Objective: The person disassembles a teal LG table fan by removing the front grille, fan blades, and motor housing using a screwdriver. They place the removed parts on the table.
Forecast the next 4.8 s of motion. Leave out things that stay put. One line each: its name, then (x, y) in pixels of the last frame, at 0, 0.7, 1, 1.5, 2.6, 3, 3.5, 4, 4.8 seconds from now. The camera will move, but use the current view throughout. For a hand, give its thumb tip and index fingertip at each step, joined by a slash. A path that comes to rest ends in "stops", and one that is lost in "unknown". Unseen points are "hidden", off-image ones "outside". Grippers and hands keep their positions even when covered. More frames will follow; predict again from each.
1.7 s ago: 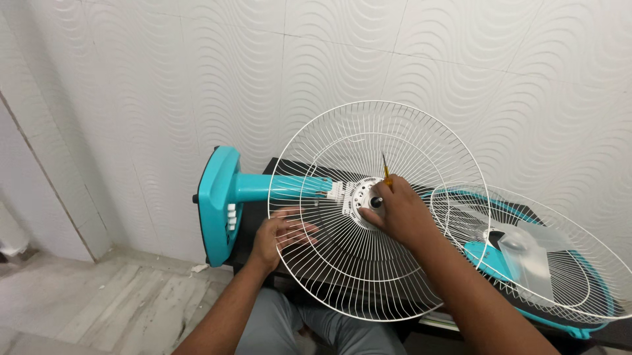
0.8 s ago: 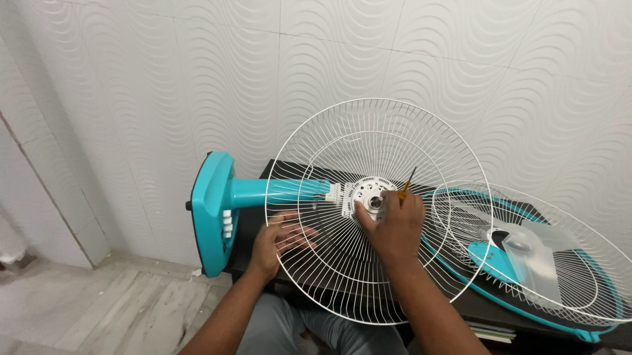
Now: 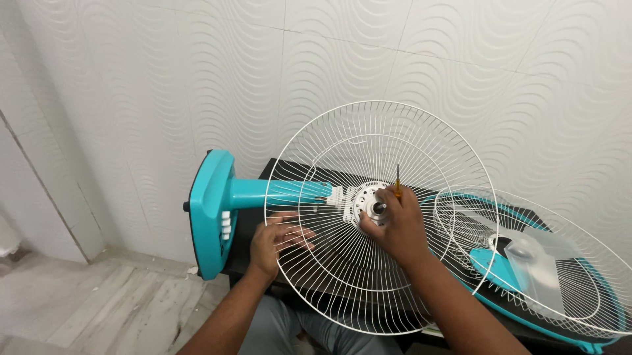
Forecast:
white wire rear fan grille: (379, 214) (378, 215) (382, 216) (385, 217) (386, 215) (386, 214) (383, 215) (385, 216) (382, 196)
teal table fan body: (235, 200) (235, 200) (235, 200) (235, 200) (235, 200) (235, 200) (235, 200) (235, 200) (248, 201)
yellow-handled screwdriver: (398, 187) (401, 188) (398, 188) (403, 182) (375, 190) (421, 192) (409, 189) (389, 187) (406, 179)
white plastic lock nut: (377, 208) (377, 209) (379, 211) (381, 211) (383, 211) (383, 210) (379, 211) (382, 211) (383, 192)
left hand: (281, 224)/(298, 214) (283, 226)/(298, 216) (278, 227)/(294, 216) (283, 225)/(299, 217) (283, 226)/(299, 216) (282, 226)/(298, 216) (281, 231)/(297, 217) (284, 229)/(295, 217) (308, 234)/(311, 226)
right hand: (363, 217)/(378, 194) (363, 216)/(381, 197) (364, 223)/(380, 198) (372, 227)/(381, 192) (379, 231)/(367, 205) (365, 205)/(396, 207) (366, 212)/(388, 204) (375, 223)/(375, 198) (368, 195)/(392, 190)

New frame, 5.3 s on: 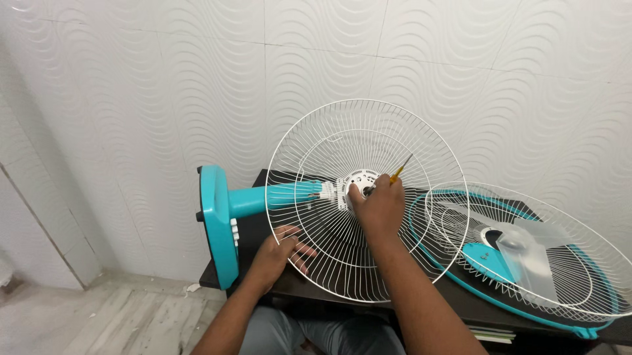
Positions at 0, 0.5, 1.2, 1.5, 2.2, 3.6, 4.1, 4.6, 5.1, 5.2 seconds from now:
yellow-handled screwdriver: (398, 174) (383, 172) (403, 179) (395, 176) (401, 169) (406, 179) (396, 169) (390, 172) stops
right hand: (352, 188)/(379, 186) (355, 205)/(363, 183) (352, 193)/(379, 193) (352, 196)/(376, 188) (363, 194)/(377, 181) (355, 192)/(384, 195) (352, 191)/(376, 184) (365, 204)/(366, 183) (351, 191)/(376, 189) (350, 194)/(373, 185)

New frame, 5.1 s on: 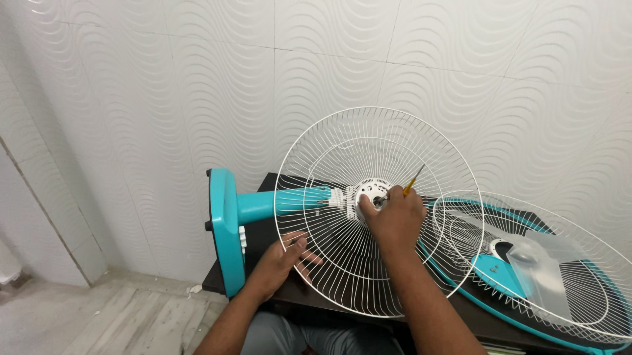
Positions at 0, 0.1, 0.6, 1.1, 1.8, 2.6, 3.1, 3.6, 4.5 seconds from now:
yellow-handled screwdriver: (410, 185) (407, 184) (415, 192) (414, 184) (395, 179) (396, 187) (407, 186) (425, 190) (410, 187)
left hand: (304, 237)/(309, 234) (304, 237)/(310, 234) (305, 236)/(311, 233) (306, 236)/(311, 232) (304, 236)/(312, 233) (312, 247)/(306, 227) (309, 243)/(306, 227) stops
right hand: (363, 200)/(389, 198) (362, 203)/(386, 195) (374, 214)/(388, 192) (361, 195)/(391, 203) (372, 216)/(372, 194) (373, 210)/(379, 188) (368, 211)/(383, 187) (391, 208)/(402, 182) (361, 205)/(393, 192)

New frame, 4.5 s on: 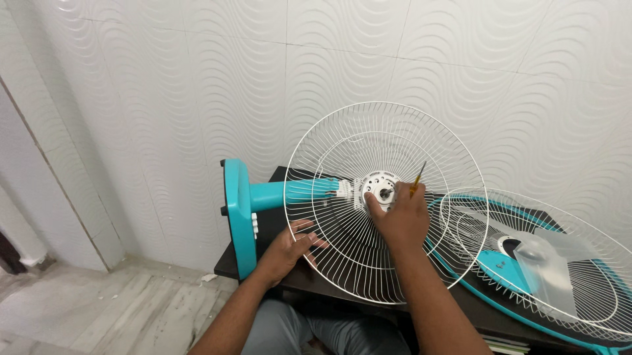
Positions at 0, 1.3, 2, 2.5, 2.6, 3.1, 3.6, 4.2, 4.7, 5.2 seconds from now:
right hand: (368, 199)/(400, 187) (392, 208)/(404, 180) (377, 207)/(400, 180) (377, 204)/(404, 180) (378, 207)/(402, 180) (373, 199)/(404, 177) (385, 207)/(404, 180) (372, 204)/(401, 177) (380, 205)/(405, 179) (398, 203)/(407, 179)

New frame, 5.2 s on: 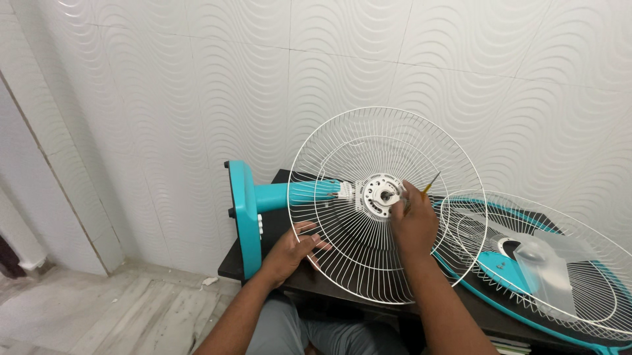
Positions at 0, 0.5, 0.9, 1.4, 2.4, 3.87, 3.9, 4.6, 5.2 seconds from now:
yellow-handled screwdriver: (426, 190) (412, 188) (426, 193) (422, 191) (420, 191) (430, 202) (430, 202) (444, 215) (519, 300)
white plastic lock nut: (387, 197) (384, 196) (387, 198) (387, 198) (386, 198) (392, 210) (392, 210) (404, 214) (471, 278)
right hand: (397, 204)/(406, 181) (371, 203)/(401, 177) (397, 204)/(407, 184) (374, 208)/(405, 183) (373, 208)/(403, 184) (380, 216)/(406, 203) (380, 216)/(405, 203) (394, 225)/(414, 208) (460, 288)/(486, 275)

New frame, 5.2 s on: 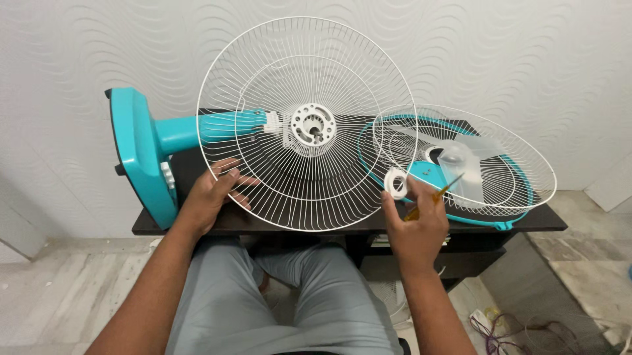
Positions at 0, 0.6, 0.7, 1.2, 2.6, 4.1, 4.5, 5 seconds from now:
white wire rear fan grille: (308, 124) (309, 124) (309, 126) (309, 133) (306, 130) (312, 138) (311, 146) (311, 153)
yellow-handled screwdriver: (437, 195) (431, 214) (429, 208) (432, 216) (560, 173) (601, 174) (562, 183) (543, 184)
white plastic lock nut: (396, 183) (398, 212) (395, 210) (397, 216) (518, 187) (539, 165) (509, 173) (494, 177)
left hand: (236, 170)/(239, 160) (234, 167)/(239, 159) (234, 167)/(239, 160) (236, 170)/(241, 162) (241, 168)/(243, 162) (233, 169)/(239, 163) (223, 171)/(235, 168) (217, 173)/(229, 169)
right hand: (387, 195)/(409, 179) (388, 220)/(408, 210) (384, 217)/(405, 207) (388, 220)/(407, 212) (508, 191)/(528, 185) (530, 170)/(557, 167) (499, 178)/(525, 171) (485, 183)/(509, 174)

